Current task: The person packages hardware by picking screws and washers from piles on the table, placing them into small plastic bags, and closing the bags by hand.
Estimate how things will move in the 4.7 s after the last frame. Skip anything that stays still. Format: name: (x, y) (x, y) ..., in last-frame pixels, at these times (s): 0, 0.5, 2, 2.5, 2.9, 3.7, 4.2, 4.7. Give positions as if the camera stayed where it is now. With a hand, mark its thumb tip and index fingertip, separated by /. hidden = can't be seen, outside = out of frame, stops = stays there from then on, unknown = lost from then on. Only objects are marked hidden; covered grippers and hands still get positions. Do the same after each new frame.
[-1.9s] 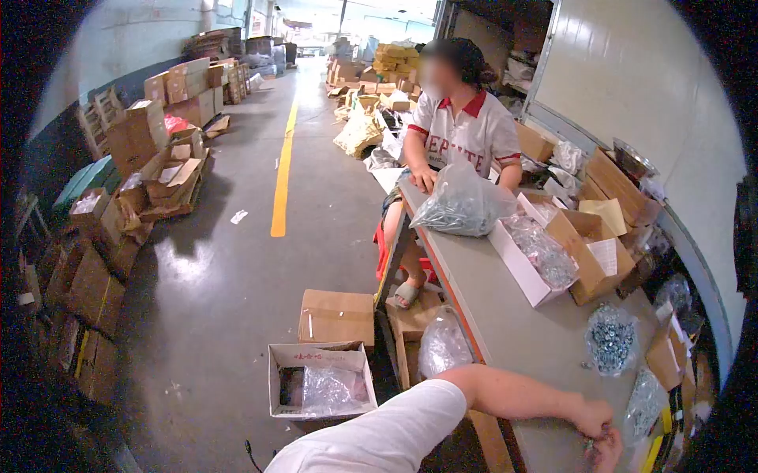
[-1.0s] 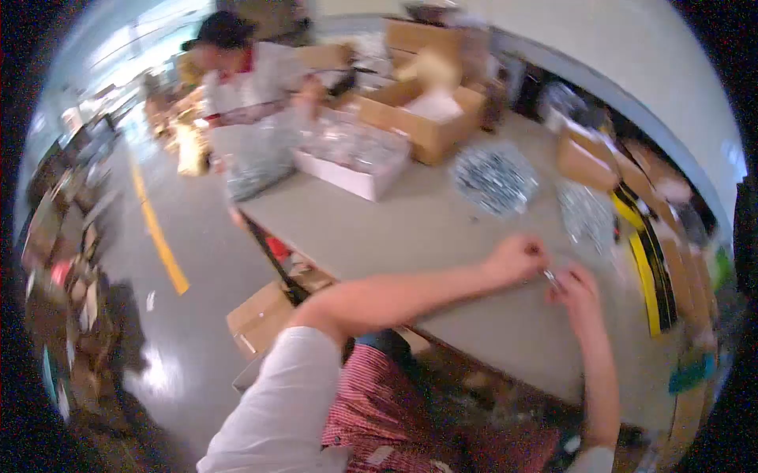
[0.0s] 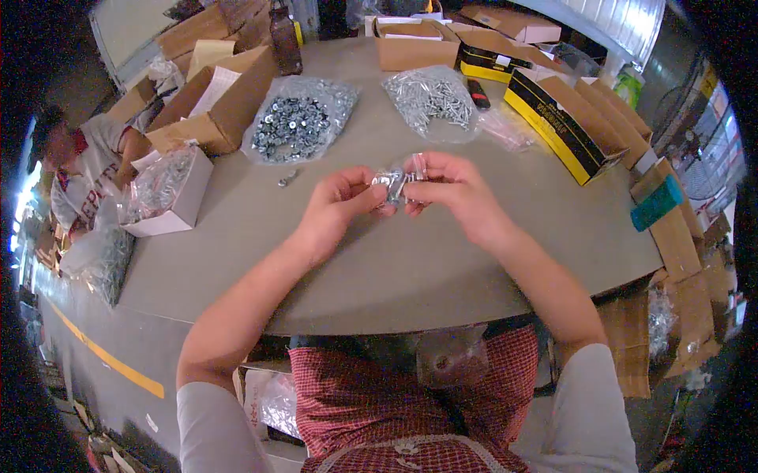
small clear plastic bag: hidden hidden (502, 134) (449, 135) (370, 183) (381, 192) (376, 193) (371, 195)
left hand: (382, 191)/(385, 191) (378, 193)/(387, 180) (376, 205)/(384, 198) (376, 173)/(383, 172) (367, 187)/(374, 190) (370, 190)/(368, 186) (366, 187)/(364, 180) (361, 186)/(358, 175)
right hand: (411, 187)/(401, 178) (421, 170)/(412, 165) (507, 149)/(516, 142) (463, 144)/(466, 135) (372, 188)/(369, 168) (390, 187)/(392, 186) (387, 196)/(388, 196) (385, 211)/(396, 211)

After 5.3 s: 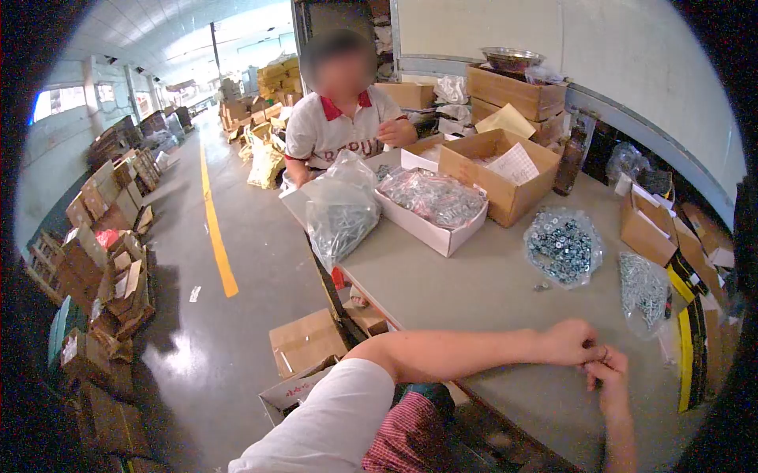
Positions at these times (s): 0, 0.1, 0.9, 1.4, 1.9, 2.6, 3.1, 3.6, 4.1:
left hand: (598, 354)/(584, 352) (597, 354)/(584, 352) (592, 346)/(586, 346) (591, 349)/(587, 344) (591, 347)/(588, 344) (589, 352)/(586, 345) (589, 348)/(587, 341) (591, 343)/(585, 336) (591, 348)/(584, 343)
right hand: (591, 367)/(589, 362) (591, 366)/(590, 364) (594, 355)/(602, 348) (588, 360)/(601, 335) (594, 357)/(601, 334) (592, 359)/(598, 335) (588, 361)/(598, 334) (590, 357)/(599, 339) (587, 363)/(598, 344)

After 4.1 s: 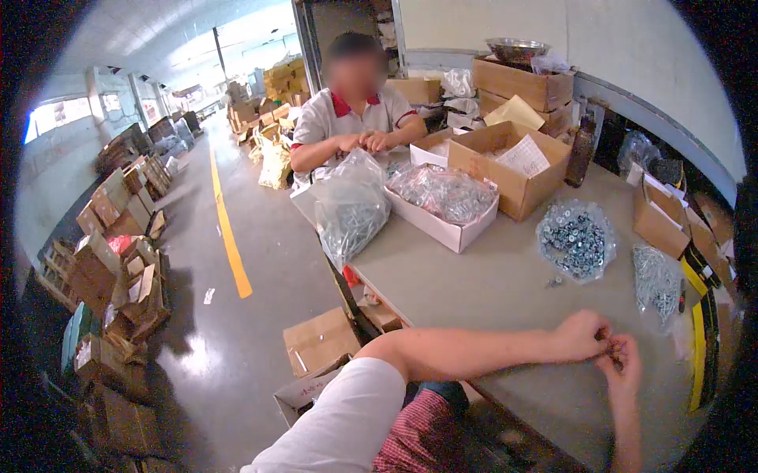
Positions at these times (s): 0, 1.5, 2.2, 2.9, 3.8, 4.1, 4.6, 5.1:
small clear plastic bag: (608, 346) (610, 340) (621, 337) (616, 329) (613, 330) (612, 331) (613, 334) (613, 342)
left hand: (605, 345)/(597, 340) (608, 337)/(598, 345) (616, 324)/(610, 330) (613, 312)/(607, 312) (611, 309)/(609, 304) (610, 313)/(609, 303) (609, 311)/(607, 298) (599, 348)/(626, 318)
right hand: (601, 360)/(612, 341) (617, 358)/(618, 349) (636, 346)/(639, 339) (631, 345)/(627, 343) (623, 350)/(626, 347) (624, 348)/(627, 346) (621, 358)/(625, 358) (618, 354)/(618, 355)

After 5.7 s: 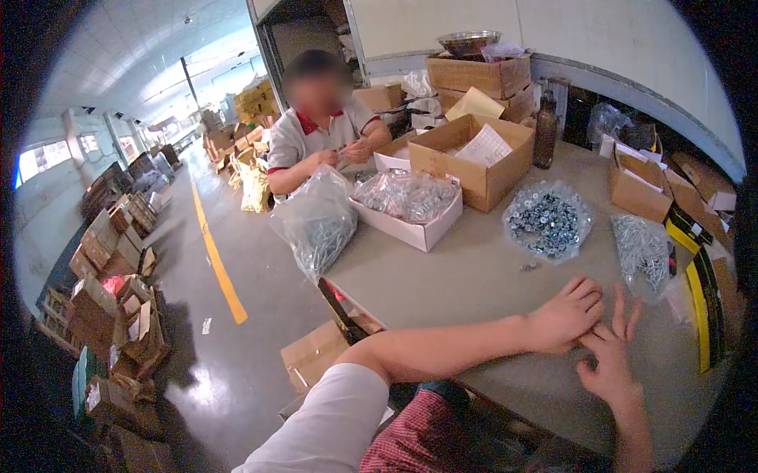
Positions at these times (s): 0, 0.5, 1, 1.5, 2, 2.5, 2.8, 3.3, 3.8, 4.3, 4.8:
small clear plastic bag: hidden hidden (580, 335) (581, 364) (579, 377) (577, 375) (577, 375) (579, 367) (578, 371) (580, 366) (583, 315)
bunch of silver washer nuts: hidden hidden hidden (539, 232) (539, 274) (574, 295) (577, 297) (578, 301) (566, 297) (566, 300) (592, 306)
left hand: (579, 336)/(597, 311) (575, 331)/(581, 316) (580, 335)/(583, 322) (580, 372)/(580, 359) (579, 386)/(582, 370) (580, 386)/(581, 372) (581, 386)/(582, 371) (581, 385)/(580, 369) (582, 385)/(582, 370) (584, 384)/(583, 368) (600, 336)/(592, 328)
right hand: (583, 362)/(578, 338) (586, 351)/(582, 332) (602, 340)/(592, 325) (551, 249)/(541, 234) (558, 285)/(545, 271) (596, 300)/(583, 280) (580, 312)/(572, 288) (581, 305)/(576, 291) (575, 302)/(568, 288) (569, 304)/(562, 296) (602, 306)/(591, 300)

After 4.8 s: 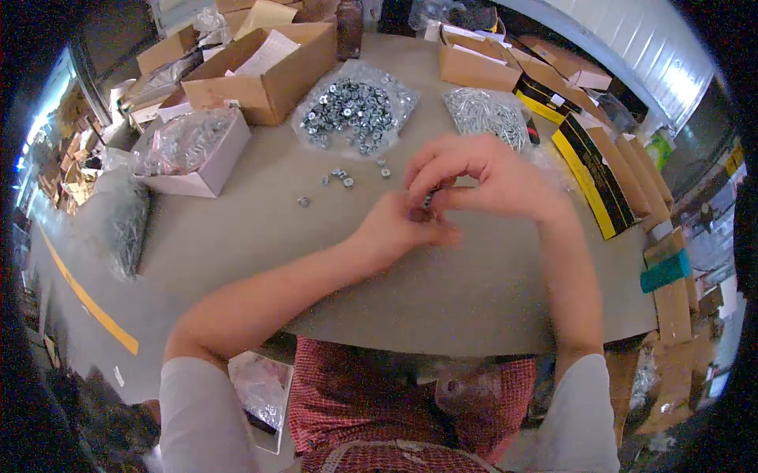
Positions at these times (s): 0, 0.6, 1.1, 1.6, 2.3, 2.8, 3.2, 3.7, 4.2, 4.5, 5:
small clear plastic bag: (420, 212) (432, 243) (430, 238) (425, 228) (423, 219) (422, 218) (425, 217) (424, 185) (418, 198) (416, 186) (578, 305)
bunch of silver washer nuts: (426, 201) hidden hidden hidden hidden hidden hidden (424, 196) (415, 209) (414, 200) (570, 317)
few silver screws: hidden hidden (488, 141) (476, 164) hidden hidden hidden hidden hidden hidden hidden
few silver screws: hidden hidden hidden hidden (486, 145) (470, 149) hidden hidden hidden hidden hidden
left hand: (455, 233)/(440, 224) (457, 265)/(445, 256) (454, 263)/(444, 252) (454, 251)/(441, 244) (458, 243)/(445, 232) (450, 240)/(438, 232) (451, 237)/(451, 224) (414, 161)/(418, 164) (411, 173)/(409, 175) (406, 159)/(405, 164) (429, 227)/(438, 221)
right hand: (441, 197)/(421, 193) (495, 151)/(497, 150) (490, 151)/(493, 151) (489, 167)/(488, 169) (477, 138)/(482, 142) (482, 159)/(485, 162) (443, 208)/(436, 200) (448, 174)/(449, 172) (424, 185)/(427, 181) (434, 179)/(443, 183) (607, 300)/(598, 301)

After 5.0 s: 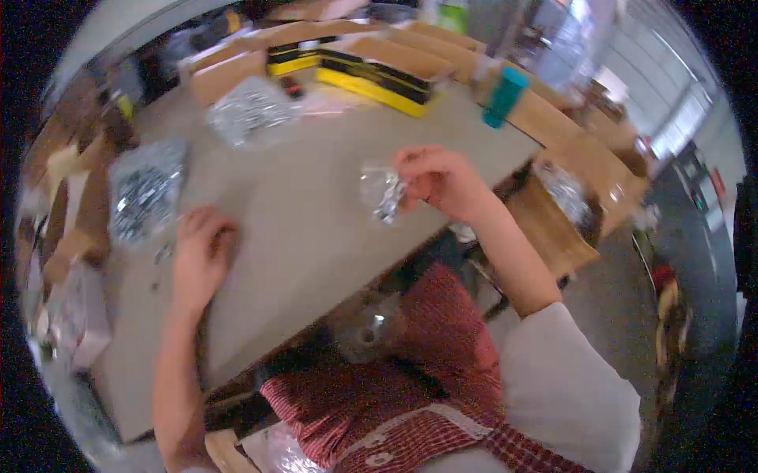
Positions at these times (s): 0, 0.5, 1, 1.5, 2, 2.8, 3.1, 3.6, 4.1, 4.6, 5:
small clear plastic bag: hidden hidden (324, 106) (263, 136) (219, 205) (222, 212) (250, 238) (245, 235) (257, 246) (255, 259) (248, 259)
left hand: (226, 238)/(228, 228) (223, 229)/(225, 222) (219, 229)/(221, 221) (219, 216)/(209, 200) (206, 223)/(211, 199) (201, 212)/(206, 210) (244, 236)/(238, 227) (235, 234)/(226, 215) (247, 231)/(255, 241) (245, 231)/(262, 242) (239, 231)/(251, 238)
right hand: (408, 165)/(403, 172) (505, 140)/(498, 134) (335, 112)/(337, 108) (282, 112)/(282, 119) (245, 179)/(245, 186) (242, 198)/(236, 197) (247, 219)/(246, 212) (257, 235)/(266, 238) (247, 248)/(263, 242) (253, 251)/(266, 249) (247, 233)/(265, 231)

